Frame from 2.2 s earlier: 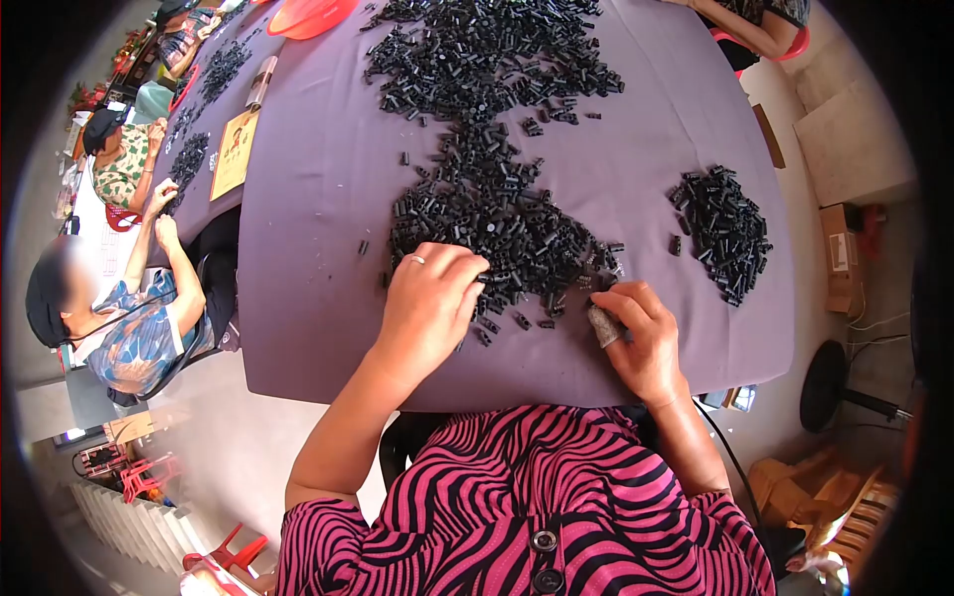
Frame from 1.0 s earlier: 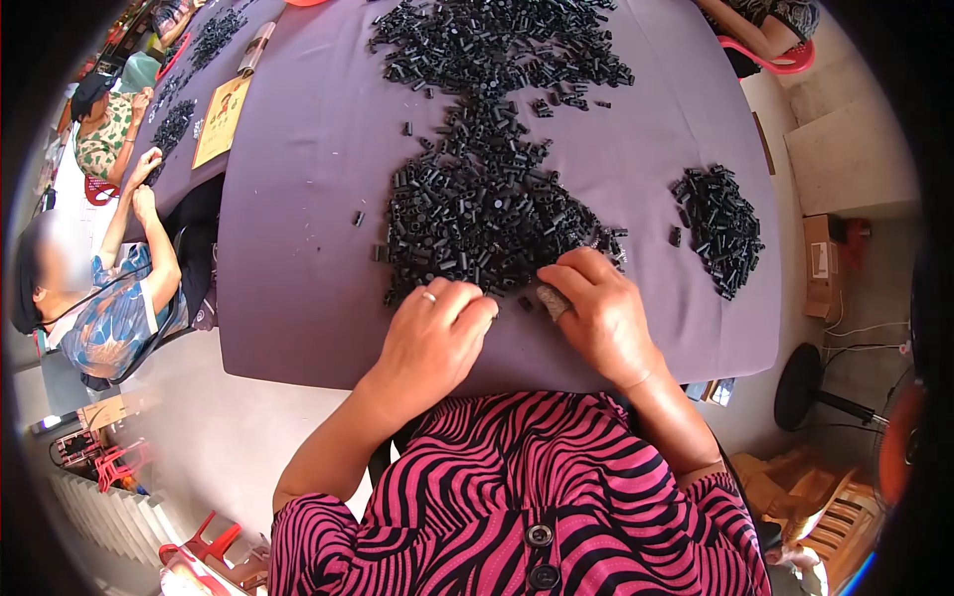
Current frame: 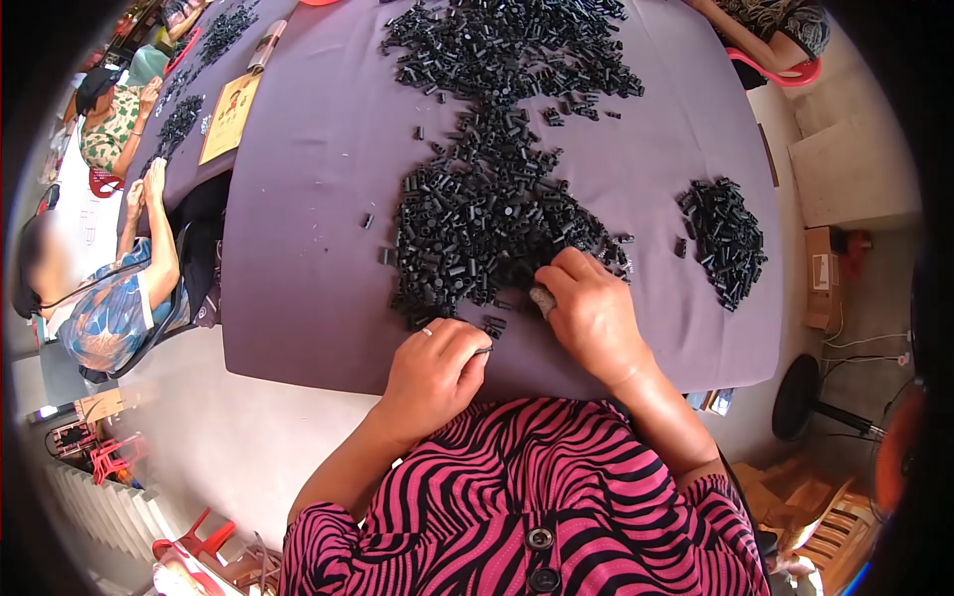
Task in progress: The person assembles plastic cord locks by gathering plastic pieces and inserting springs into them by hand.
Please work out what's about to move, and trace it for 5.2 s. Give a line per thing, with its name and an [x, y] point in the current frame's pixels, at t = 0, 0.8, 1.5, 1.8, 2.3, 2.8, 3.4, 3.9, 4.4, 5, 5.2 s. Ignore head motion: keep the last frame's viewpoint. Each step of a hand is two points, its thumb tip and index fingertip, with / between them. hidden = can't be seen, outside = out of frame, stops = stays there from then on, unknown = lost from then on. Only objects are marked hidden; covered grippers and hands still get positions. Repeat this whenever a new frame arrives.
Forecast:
black plastic cord lock: [484, 350] [491, 346] [491, 345] [501, 340] [531, 332] hidden hidden [503, 319] [532, 317] [530, 318] hidden
left hand: [479, 354]/[485, 344] [491, 351]/[496, 337] [488, 350]/[493, 337] [499, 348]/[504, 333] [529, 342]/[534, 325] [525, 353]/[541, 318] [519, 342]/[531, 314] [506, 330]/[509, 309] [532, 331]/[537, 310] [531, 329]/[535, 308] [528, 325]/[533, 309]
right hand: [551, 293]/[550, 287] [583, 299]/[564, 271] [550, 315]/[553, 308] [551, 326]/[546, 310] [552, 343]/[550, 328] [552, 346]/[542, 332] [536, 338]/[527, 328] [571, 278]/[562, 254] [576, 315]/[562, 293] [555, 338]/[540, 298] [551, 344]/[534, 296]

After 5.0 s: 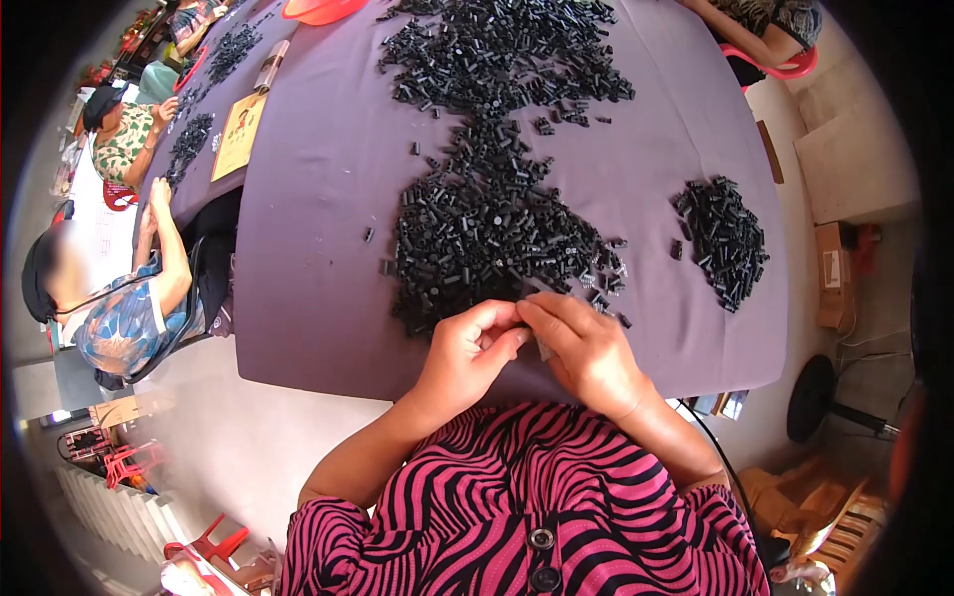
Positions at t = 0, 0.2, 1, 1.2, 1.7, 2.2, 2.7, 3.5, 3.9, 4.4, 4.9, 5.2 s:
black plastic cord lock: [520, 323] hidden hidden hidden [537, 315] [538, 316] [604, 295] [686, 267] [691, 266] hidden hidden hidden
left hand: [522, 334]/[526, 313] [519, 330]/[524, 315] [519, 329]/[520, 300] [513, 319]/[510, 279] [491, 298]/[512, 268] [503, 308]/[510, 273] [540, 425]/[563, 379] [699, 565]/[713, 586] outside outside [283, 571]/outside [416, 314]/[447, 306]
right hand: [546, 343]/[527, 303] [541, 348]/[521, 302] [537, 337]/[521, 308] [525, 343]/[515, 303] [530, 331]/[532, 296] [542, 330]/[532, 295] [617, 296]/[626, 262] [673, 278]/[684, 247] [677, 272]/[690, 244] [708, 294]/[708, 239] outside unknown

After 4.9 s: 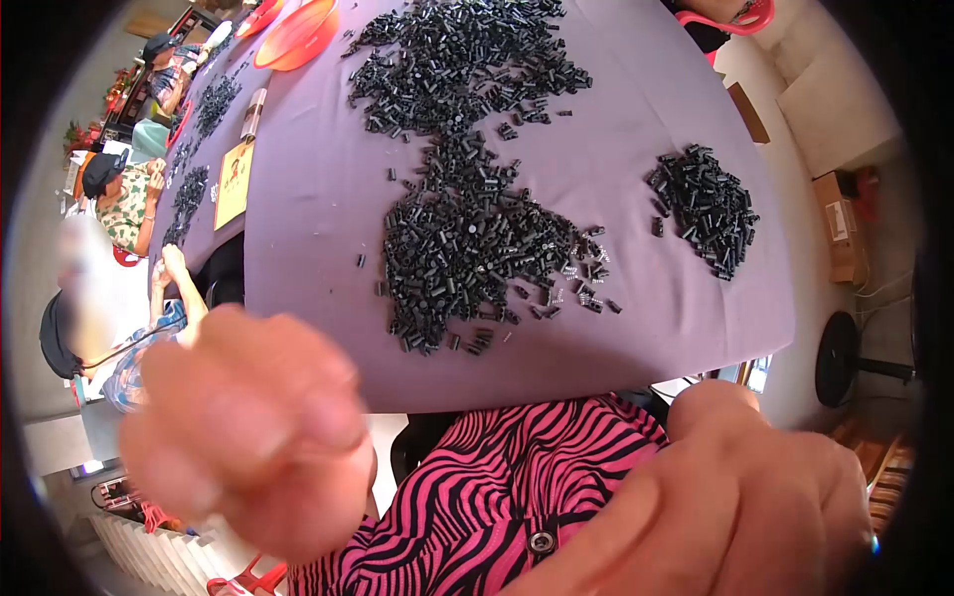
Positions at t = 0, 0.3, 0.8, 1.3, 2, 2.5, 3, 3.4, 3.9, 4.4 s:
left hand: [218, 476]/[220, 496] [363, 319]/[382, 308] [411, 317]/[427, 302] [415, 307]/[428, 294] [301, 348]/[313, 306] [302, 494]/[333, 474] [355, 398]/[372, 350] [398, 347]/[406, 324] [432, 347]/[443, 318] [429, 348]/[442, 325]

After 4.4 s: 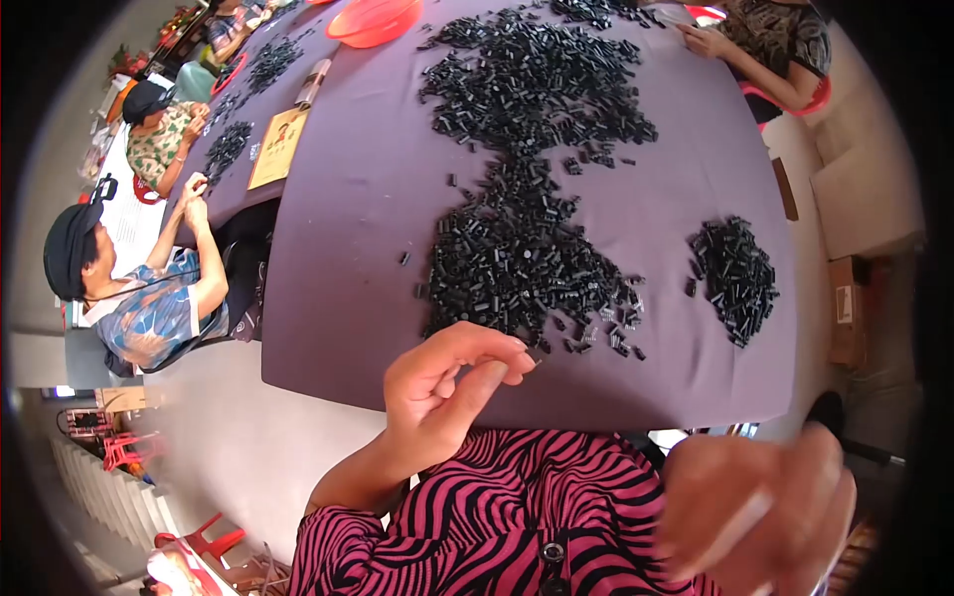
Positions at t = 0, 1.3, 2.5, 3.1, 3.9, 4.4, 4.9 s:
left hand: [495, 366]/[514, 348] [500, 368]/[518, 347] [513, 314]/[517, 298] [518, 334]/[523, 318] [549, 329]/[553, 326] [555, 331]/[562, 319] [559, 311]/[567, 300]

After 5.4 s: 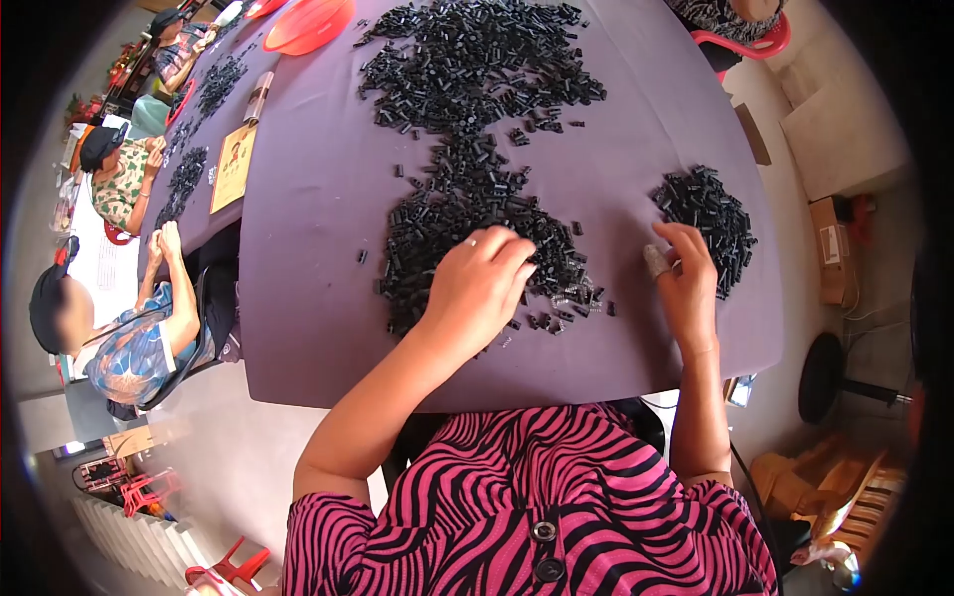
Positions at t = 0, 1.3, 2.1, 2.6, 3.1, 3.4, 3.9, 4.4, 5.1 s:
black plastic cord lock: hidden hidden hidden hidden [459, 351] [458, 347] [482, 342] [507, 358] [498, 352]
left hand: [529, 268]/[527, 255] [472, 349]/[478, 328] [478, 313]/[478, 291] [509, 269]/[514, 257] [458, 357]/[458, 347] [459, 351]/[455, 341] [488, 351]/[489, 316] [508, 367]/[514, 340] [499, 354]/[503, 314]
right hand: [651, 254]/[656, 228] [585, 326]/[577, 296] [599, 325]/[589, 296] [601, 324]/[595, 300] [513, 356]/[515, 349] [514, 357]/[514, 350] [525, 352]/[528, 342] [527, 359]/[521, 348] [519, 363]/[502, 339]

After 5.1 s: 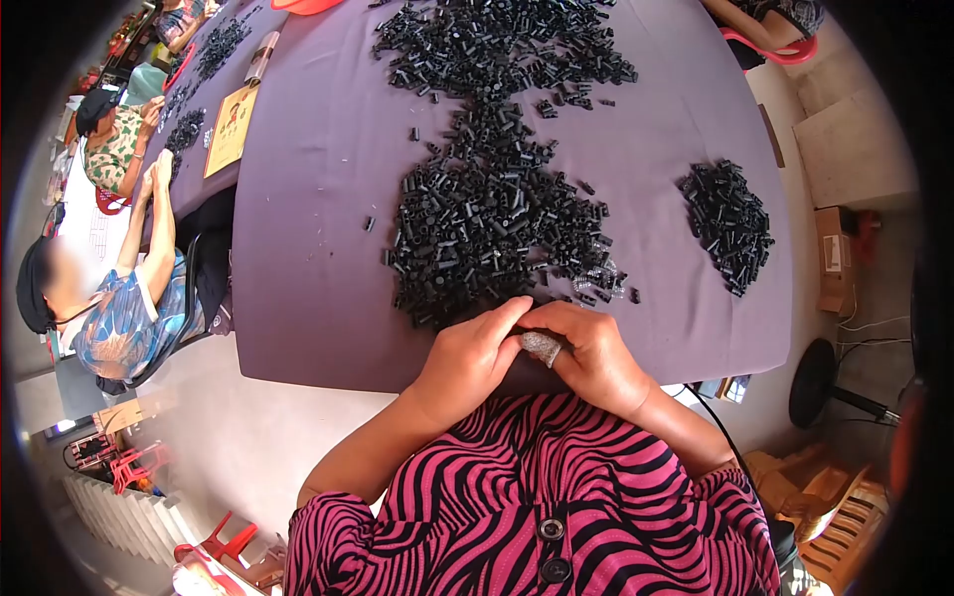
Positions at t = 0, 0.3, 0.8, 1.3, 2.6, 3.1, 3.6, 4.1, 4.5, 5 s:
black plastic cord lock: [517, 335] [513, 332] [505, 328] [492, 323] hidden hidden [522, 309] [539, 320] [540, 320] [641, 259]
left hand: [517, 337]/[527, 294] [520, 329]/[531, 298] [512, 332]/[513, 321] [494, 331]/[494, 321] [525, 321]/[532, 302] [517, 302]/[520, 275] [513, 299]/[515, 262] [531, 313]/[525, 259] [528, 313]/[529, 262] [505, 296]/[501, 246]
right hand: [539, 348]/[524, 321] [547, 354]/[529, 316] [588, 288]/[570, 262] [589, 286]/[575, 263] [553, 332]/[537, 313] [526, 333]/[525, 297] [530, 329]/[522, 288] [527, 333]/[526, 303] [527, 333]/[532, 305] [620, 270]/[638, 240]

